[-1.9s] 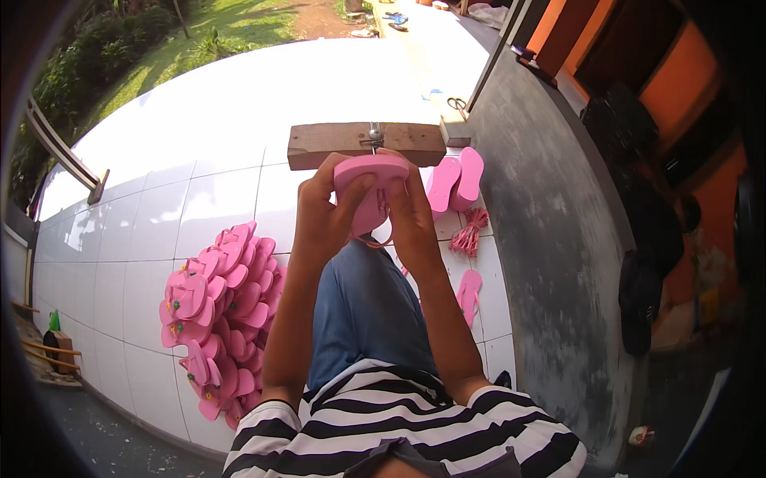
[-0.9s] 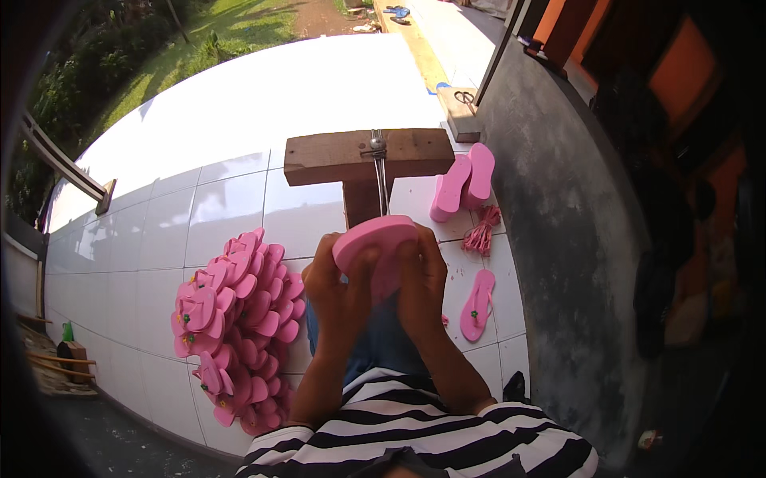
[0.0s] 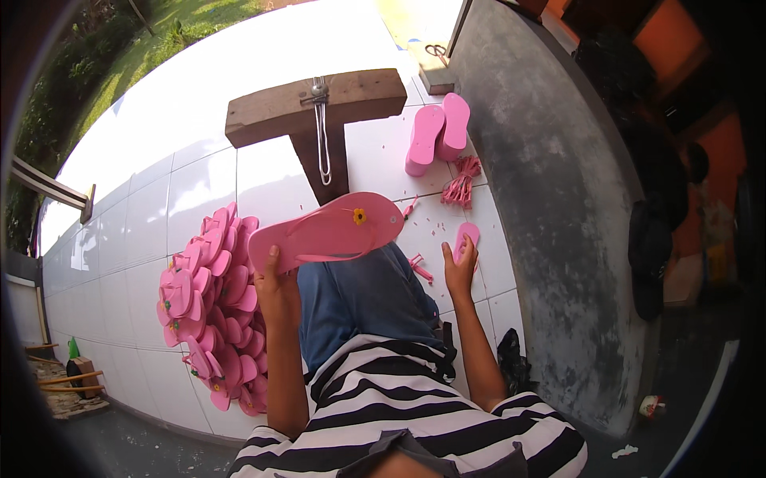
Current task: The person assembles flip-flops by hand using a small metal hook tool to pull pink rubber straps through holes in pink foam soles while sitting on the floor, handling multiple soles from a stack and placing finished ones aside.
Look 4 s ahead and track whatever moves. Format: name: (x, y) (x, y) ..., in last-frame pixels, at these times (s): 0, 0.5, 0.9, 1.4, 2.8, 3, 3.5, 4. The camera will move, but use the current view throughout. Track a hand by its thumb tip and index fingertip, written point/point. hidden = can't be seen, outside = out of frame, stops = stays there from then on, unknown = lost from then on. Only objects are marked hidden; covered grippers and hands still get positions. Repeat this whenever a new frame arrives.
pink flip-flop with yellow flower: (327, 232) (361, 249) (393, 227) (421, 198) hidden hidden hidden hidden
pink flip-flop with green flower: (467, 241) (471, 251) (469, 253) (436, 242) hidden hidden hidden hidden
left hand: (288, 253)/(282, 237) (377, 302)/(383, 274) (404, 273)/(412, 263) (419, 253)/(429, 254) (211, 312)/(220, 293) (229, 178)/(241, 156) (309, 82)/(325, 46) (303, 91)/(310, 56)
right hand: (442, 246)/(466, 232) (453, 275)/(475, 273) (452, 316)/(495, 283) (413, 287)/(451, 248) (403, 264)/(400, 261) (419, 234)/(422, 232) (462, 161)/(460, 174) (468, 141)/(459, 148)

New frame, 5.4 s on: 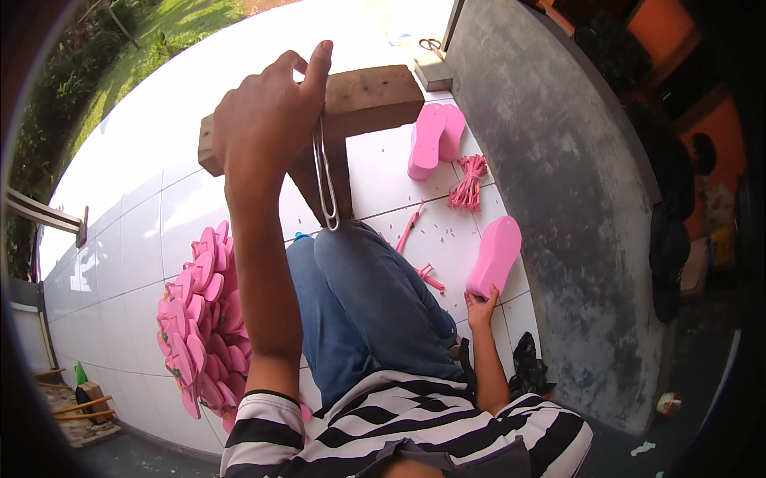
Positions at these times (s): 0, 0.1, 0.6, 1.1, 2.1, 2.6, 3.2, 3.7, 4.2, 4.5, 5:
stack of pink foam soles: (494, 257) (494, 251) (490, 237) stops
stack of pink foam soles: (426, 141) (426, 141) (426, 141) (426, 141) (411, 158) (423, 164) (439, 242) (412, 235) (431, 224) (425, 226) (418, 234)
pink rubber strap with green flower: (409, 228) (409, 228) (409, 228) (409, 228) (409, 228) (409, 228) (409, 228) (409, 228) (409, 228) (409, 228) (378, 224)
left hand: (323, 57)/(296, 77) (326, 60)/(296, 73) (323, 59)/(295, 78) (323, 71)/(302, 80) (334, 62)/(309, 85) (324, 59)/(301, 90) (319, 57)/(300, 85) stops
right hand: (493, 286)/(486, 283) (491, 279)/(486, 276) (489, 260)/(508, 269) (414, 183)/(453, 179) (416, 182)/(443, 172) (448, 184)/(444, 184) (447, 265)/(455, 258) (428, 255)/(423, 251) (436, 244)/(432, 244) (425, 238)/(436, 231) (388, 235)/(393, 230)

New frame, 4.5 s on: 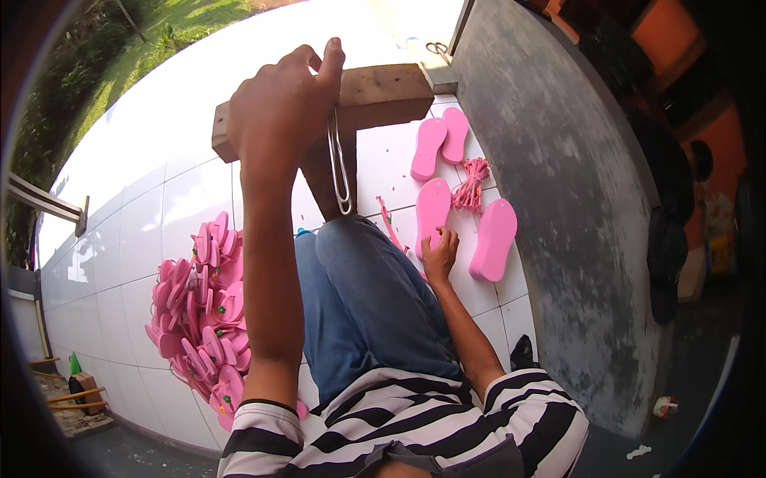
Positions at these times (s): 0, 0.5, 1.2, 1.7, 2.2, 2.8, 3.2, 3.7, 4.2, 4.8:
stack of pink foam soles: (432, 215) (441, 248) stops
pink foam sole: hidden hidden (439, 198) (375, 276) (362, 224) (332, 132) (332, 142) (333, 148) (329, 147) (335, 149)
left hand: (330, 48)/(311, 75) (334, 52)/(311, 70) (325, 58)/(316, 60) (367, 299)/(354, 274) (356, 247)/(326, 228) (321, 131)/(284, 105) (323, 122)/(304, 83) (319, 67)/(314, 74) (310, 69)/(306, 68) (306, 96)/(305, 58)
right hand: (427, 238)/(438, 231) (390, 233)/(395, 229) (429, 225)/(461, 209) (368, 300)/(400, 248) (378, 236)/(382, 210) (357, 146)/(380, 103) (356, 166)/(371, 141) (342, 196)/(370, 178) (346, 170)/(344, 151) (359, 156)/(342, 172)

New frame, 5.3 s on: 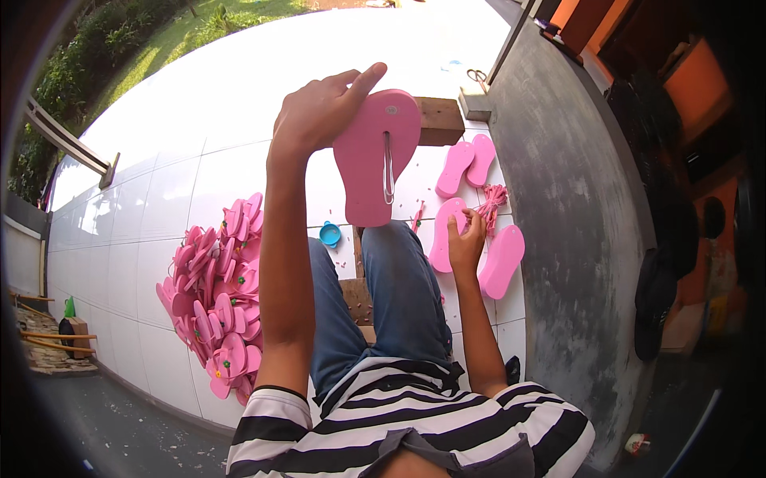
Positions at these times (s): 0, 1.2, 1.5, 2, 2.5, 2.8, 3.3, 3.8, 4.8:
pink foam sole: (375, 155) (356, 140) stops
pink foam sole: hidden (401, 270) (400, 234) (399, 218) (405, 216) (401, 193) (391, 154) stops
left hand: (355, 110)/(362, 74) (402, 279)/(398, 252) (390, 249)/(387, 229) (388, 226)/(375, 202) (389, 221)/(377, 197) (395, 196)/(368, 166) (377, 160)/(337, 121) (334, 232)/(328, 218) (236, 232)/(243, 221)
right hand: (452, 220)/(466, 215) (393, 284)/(438, 246) (413, 246)/(420, 232) (408, 230)/(422, 206) (408, 228)/(426, 198) (408, 208)/(437, 156) (397, 164)/(406, 139) (428, 209)/(439, 202) (367, 261)/(367, 249)

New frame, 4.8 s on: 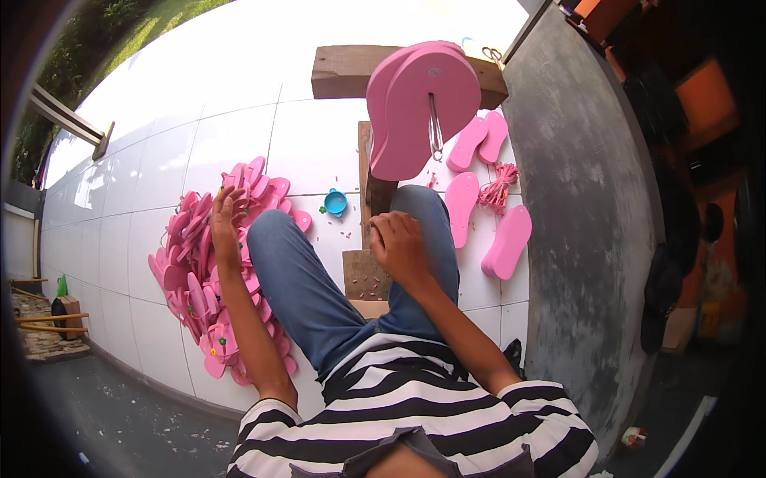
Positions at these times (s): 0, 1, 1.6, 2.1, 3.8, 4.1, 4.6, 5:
left hand: (231, 201)/(238, 189) (275, 215)/(273, 210) (291, 207)/(290, 203) (289, 207)/(287, 204) (292, 205)/(290, 202) stops
right hand: (374, 232)/(375, 219) (333, 224)/(333, 206) (372, 208)/(353, 186) (452, 169)/(438, 122) (476, 198)/(453, 138) (433, 145)/(424, 105) (513, 203)/(489, 164) (393, 195)/(395, 172)

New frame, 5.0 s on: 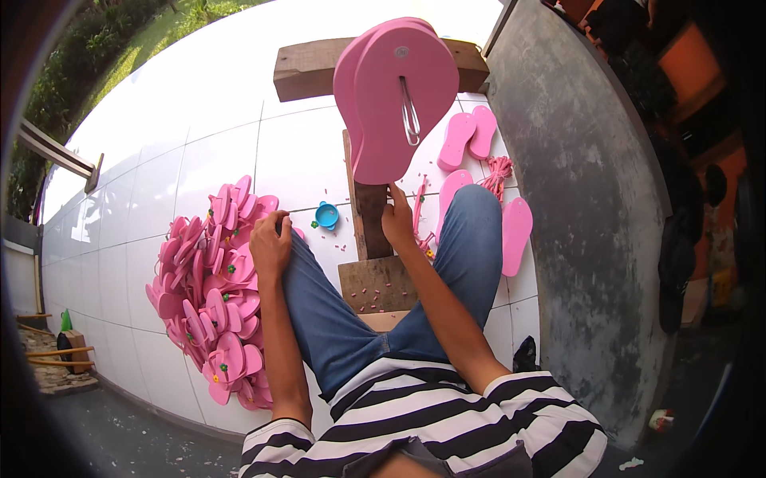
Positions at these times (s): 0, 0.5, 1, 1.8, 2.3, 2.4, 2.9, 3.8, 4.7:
pink foam sole: (399, 102) (399, 102) (399, 102) (399, 102) (399, 102) (399, 102) (410, 99) (404, 116) (436, 290)
pink rubber strap with green flower: (419, 206) (415, 198) (421, 178) (437, 241) (459, 166) (446, 161) (426, 163) (457, 154) (428, 342)
left hand: (286, 218)/(284, 215) (282, 222)/(281, 219) (287, 221)/(285, 217) (413, 242)/(431, 255) (387, 184)/(383, 163) (362, 140)/(356, 111) (378, 65)/(387, 35) (409, 94)/(400, 68) (426, 248)/(415, 227)
right hand: (388, 201)/(387, 177) (402, 222)/(405, 218) (429, 180)/(423, 184) (472, 223)/(439, 205) (455, 172)/(443, 139) (443, 163)/(434, 147) (420, 170)/(425, 159) (433, 148)/(430, 143) (437, 249)/(442, 237)

